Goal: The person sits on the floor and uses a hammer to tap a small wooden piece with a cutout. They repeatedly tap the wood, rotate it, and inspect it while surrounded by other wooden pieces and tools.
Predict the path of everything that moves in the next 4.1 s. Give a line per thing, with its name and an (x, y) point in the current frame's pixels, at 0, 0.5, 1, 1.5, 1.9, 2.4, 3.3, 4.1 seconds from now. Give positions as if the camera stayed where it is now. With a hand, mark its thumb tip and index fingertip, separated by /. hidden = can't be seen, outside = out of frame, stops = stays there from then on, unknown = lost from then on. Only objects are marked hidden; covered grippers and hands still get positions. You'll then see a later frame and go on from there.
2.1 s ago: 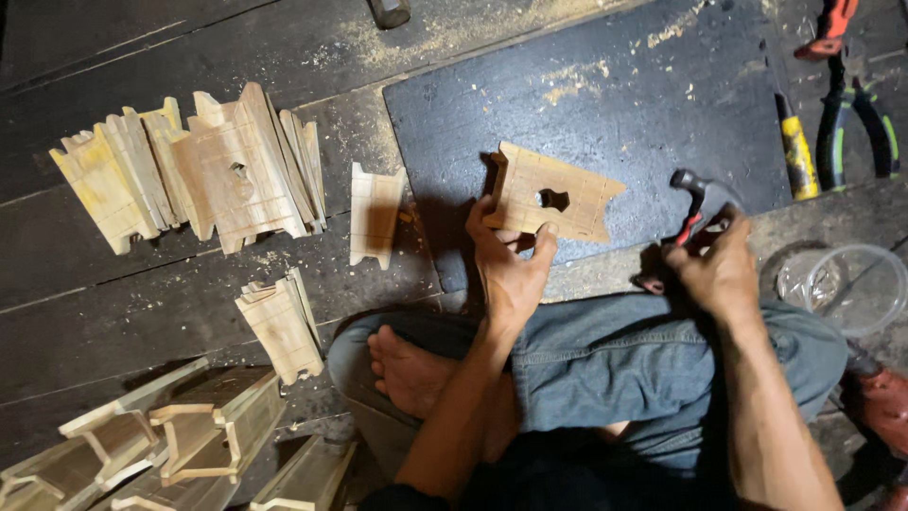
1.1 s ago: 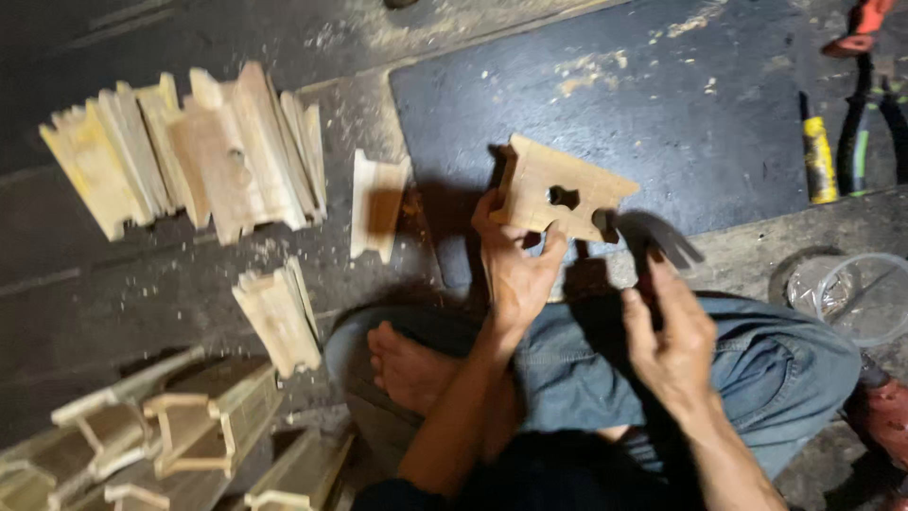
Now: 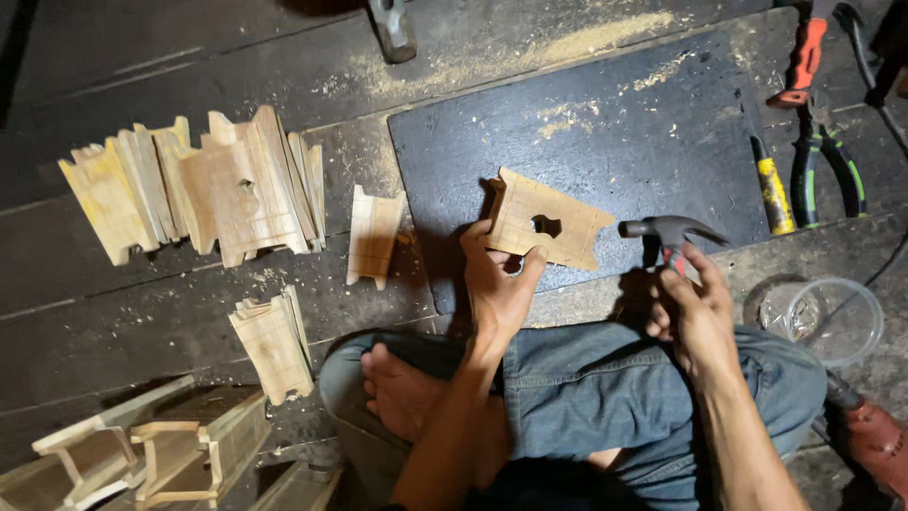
claw hammer with red and black handle: (671, 253) (648, 267) stops
green and black cutting pliers: (819, 153) (819, 153) (731, 208) (644, 263) (650, 261) (634, 280) (613, 289) (806, 181)
left hand: (539, 259)/(497, 234) (537, 254)/(501, 237) (531, 248)/(486, 224) (550, 244)/(500, 217) (553, 246)/(502, 217) (557, 242)/(505, 216) (556, 244)/(502, 211) (555, 243)/(498, 211)
right hand: (667, 281)/(686, 256) (768, 228)/(790, 206) (877, 160)/(841, 170) (684, 294)/(669, 264) (707, 269)/(690, 254) (675, 324)/(676, 310) (629, 368)/(638, 333) (752, 234)/(776, 214)

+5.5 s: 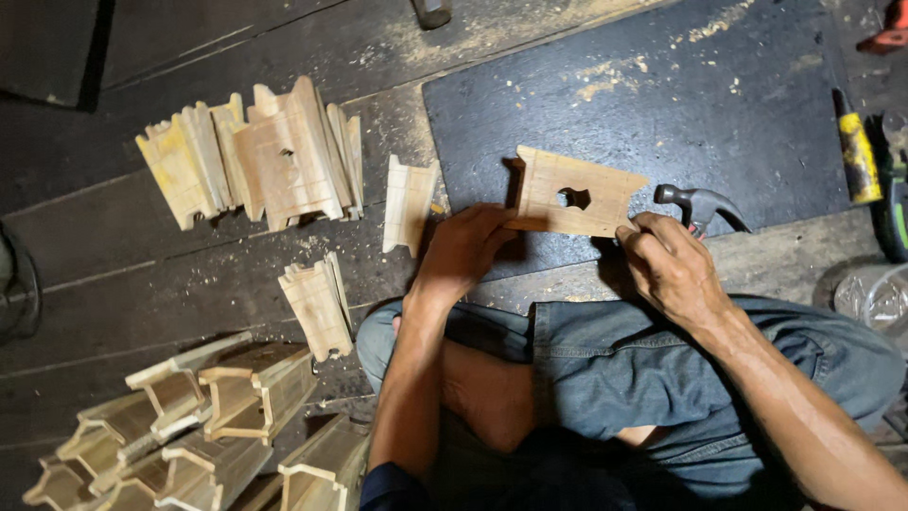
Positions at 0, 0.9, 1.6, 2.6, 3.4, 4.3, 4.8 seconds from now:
claw hammer with red and black handle: (697, 219) (697, 219) (697, 219) (697, 219) (697, 219) (697, 219) (677, 213)
left hand: (516, 238)/(518, 227) (577, 242)/(487, 197) (589, 233)/(504, 196) (570, 237)/(497, 199) (575, 230)/(502, 189) (575, 232)/(505, 192) (578, 234)/(516, 203)
right hand: (630, 251)/(622, 250) (870, 275)/(877, 256) (879, 305)/(874, 316) (685, 267)/(680, 258) (603, 228)/(606, 220) (607, 231)/(611, 228) (647, 228)/(675, 189)

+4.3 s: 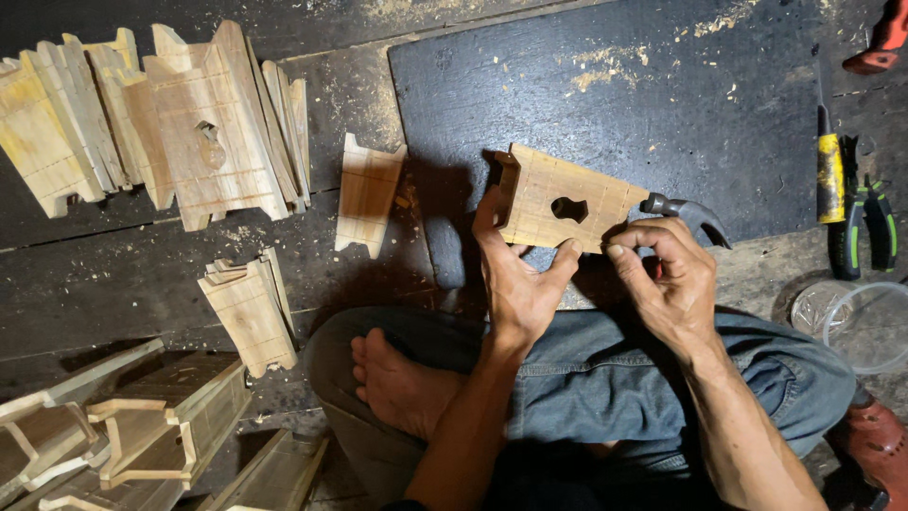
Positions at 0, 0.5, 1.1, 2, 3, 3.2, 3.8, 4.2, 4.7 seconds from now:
wooden box piece with keyhole cutout: (570, 203) (570, 204) (569, 204) (568, 208) (577, 201) (591, 192) (572, 178) (590, 164) (591, 160)
claw hammer with red and black handle: (681, 223) (669, 227) (716, 322) (638, 292) (719, 210) (717, 221) stops
left hand: (580, 253)/(503, 200) (581, 254)/(511, 211) (569, 254)/(509, 215) (571, 257)/(514, 218) (593, 262)/(486, 204) (582, 259)/(495, 191) (554, 266)/(547, 251) (536, 236)/(534, 219) (537, 232)/(539, 220)
right hand: (615, 254)/(619, 251) (660, 255)/(694, 215) (697, 376)/(715, 363) (632, 343)/(647, 310) (700, 246)/(735, 217) (694, 253)/(720, 216) (655, 209)/(666, 145) (666, 212)/(679, 200) (665, 201)/(674, 185)

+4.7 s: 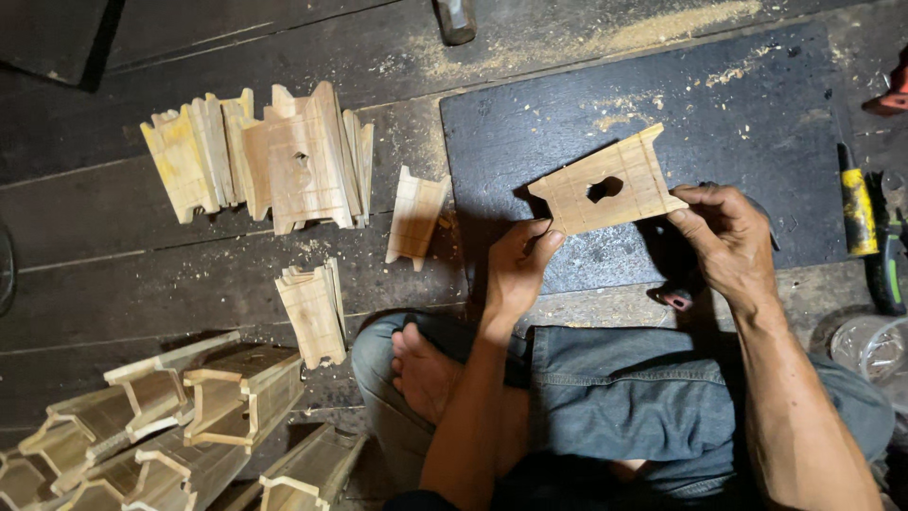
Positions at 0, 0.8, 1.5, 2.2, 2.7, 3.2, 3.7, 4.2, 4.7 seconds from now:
right hand: (674, 220)/(682, 206) (676, 219)/(684, 207) (701, 234)/(715, 203) (873, 358)/(879, 341) (871, 355)/(877, 346) (733, 299)/(733, 289) (638, 255)/(637, 243) (593, 240)/(577, 213) (587, 247)/(579, 230)

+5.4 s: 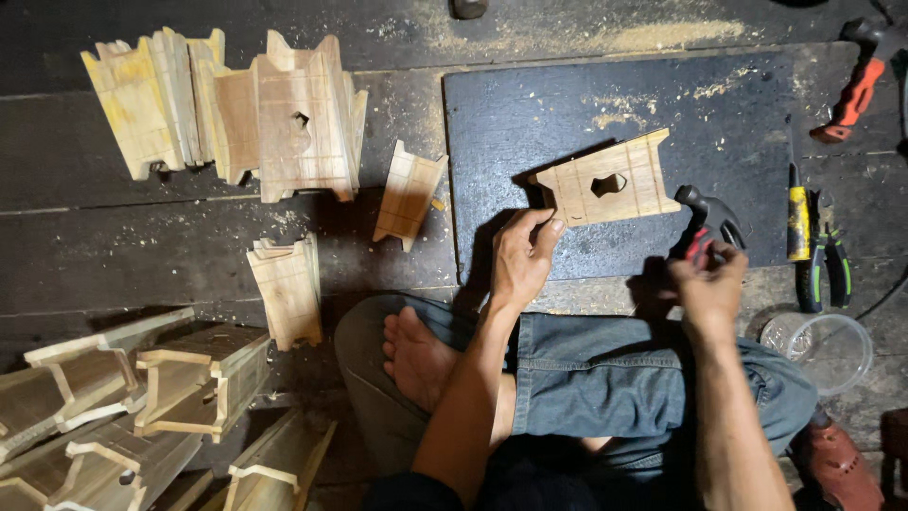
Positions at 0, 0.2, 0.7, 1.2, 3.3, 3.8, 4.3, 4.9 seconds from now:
wooden box piece with keyhole cutout: (609, 180) (605, 187) (609, 176) (606, 178) (618, 207) (611, 207) (625, 210) (608, 212)
claw hammer with red and black handle: (699, 238) (752, 266) (637, 239) (705, 313) (682, 246) stops
left hand: (558, 232)/(556, 222) (557, 235)/(555, 226) (558, 230)/(556, 224) (559, 228)/(554, 219) (572, 264)/(563, 235) (577, 269)/(561, 254) (588, 278)/(568, 210) (577, 274)/(556, 187)
right hand: (675, 268)/(708, 259) (705, 300)/(745, 282) (626, 297)/(643, 256) (633, 302)/(639, 268) unknown

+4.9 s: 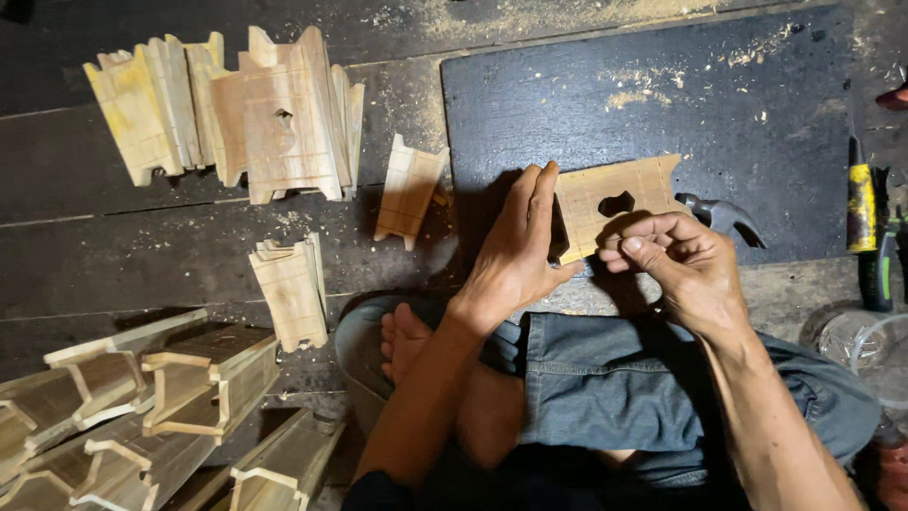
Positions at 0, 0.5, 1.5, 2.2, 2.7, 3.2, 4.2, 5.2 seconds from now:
claw hammer with red and black handle: (714, 224) (714, 224) (714, 224) (709, 246) (666, 272) (653, 285) (646, 291) (714, 240)
left hand: (584, 272)/(553, 177) (579, 268)/(559, 173) (578, 264)/(558, 179) (590, 267)/(558, 182) (586, 265)/(554, 184) (582, 263)/(552, 186) (584, 259)/(554, 183) (596, 244)/(576, 248)
right hand: (630, 253)/(628, 245) (618, 253)/(619, 248) (603, 258)/(578, 239) (684, 288)/(726, 260) (666, 334)/(686, 295) (650, 342)/(677, 297) (648, 343)/(648, 316) (708, 266)/(728, 243)

